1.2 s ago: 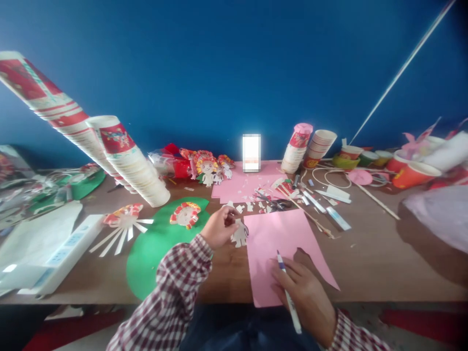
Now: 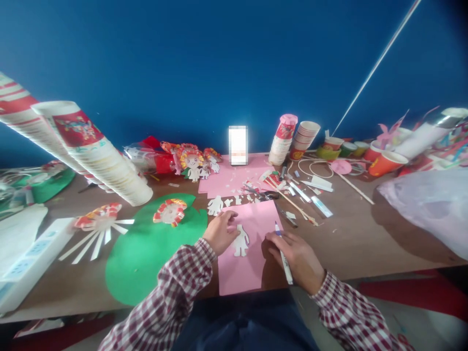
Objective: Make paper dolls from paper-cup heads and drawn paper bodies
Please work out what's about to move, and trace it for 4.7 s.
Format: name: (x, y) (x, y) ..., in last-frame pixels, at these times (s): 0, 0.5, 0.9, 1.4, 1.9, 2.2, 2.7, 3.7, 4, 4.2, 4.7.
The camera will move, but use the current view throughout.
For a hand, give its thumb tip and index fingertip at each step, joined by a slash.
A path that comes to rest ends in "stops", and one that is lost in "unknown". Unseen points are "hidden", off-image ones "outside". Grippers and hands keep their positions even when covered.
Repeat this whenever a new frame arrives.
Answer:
white marker with purple tip: (283, 255) (286, 256) (290, 253) (270, 231) stops
left hand: (237, 230)/(238, 216) (239, 252)/(246, 246) (242, 255)/(246, 248) stops
right hand: (274, 247)/(267, 239) (277, 244)/(266, 238) (268, 241)/(259, 225) (252, 231)/(257, 233) (250, 233)/(254, 235) stops

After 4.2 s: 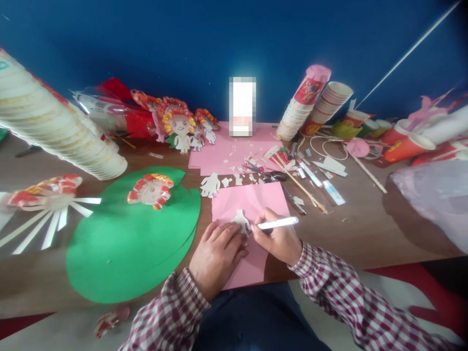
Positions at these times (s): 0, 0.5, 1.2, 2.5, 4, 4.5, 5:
white marker with purple tip: (273, 224) (276, 223) (286, 238) (282, 236) (278, 239) (279, 238) (281, 236)
right hand: (254, 225)/(258, 228) (256, 225)/(260, 227) (262, 236)/(265, 239) (259, 236)/(262, 236) (257, 239)/(259, 240) (258, 237)/(261, 239) (260, 236)/(264, 239)

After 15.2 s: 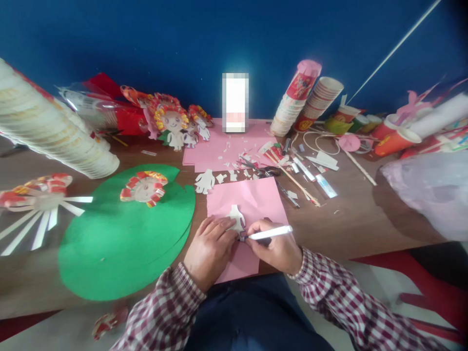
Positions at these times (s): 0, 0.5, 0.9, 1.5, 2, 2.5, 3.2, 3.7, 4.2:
white marker with purple tip: (268, 233) (269, 232) (273, 230) (278, 229) (283, 235) (275, 243) (284, 231) (261, 220) (253, 221)
left hand: (232, 237)/(240, 235) (233, 237)/(240, 235) (233, 237)/(241, 235) (232, 237)/(240, 235) (234, 237)/(240, 234) (234, 238)/(240, 236) (230, 238)/(240, 233) (228, 235)/(238, 229) (225, 230)/(238, 228)
right hand: (249, 239)/(249, 236) (251, 238)/(251, 237) (253, 237)/(254, 236) (255, 233)/(257, 234) (260, 234)/(259, 232) (253, 243)/(257, 244) (261, 231)/(260, 230) (250, 212)/(239, 208) (244, 213)/(235, 213)

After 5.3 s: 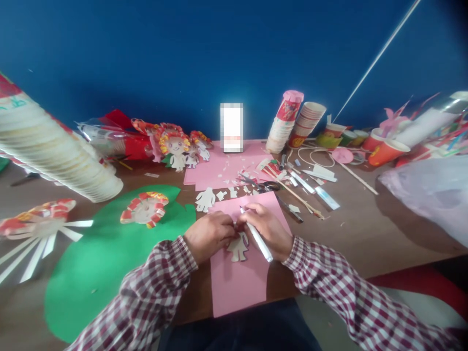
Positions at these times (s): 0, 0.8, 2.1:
white marker with purple tip: (257, 236) (275, 231) (268, 239)
right hand: (244, 226)/(238, 226) (254, 240)/(251, 243) (247, 245)/(246, 247)

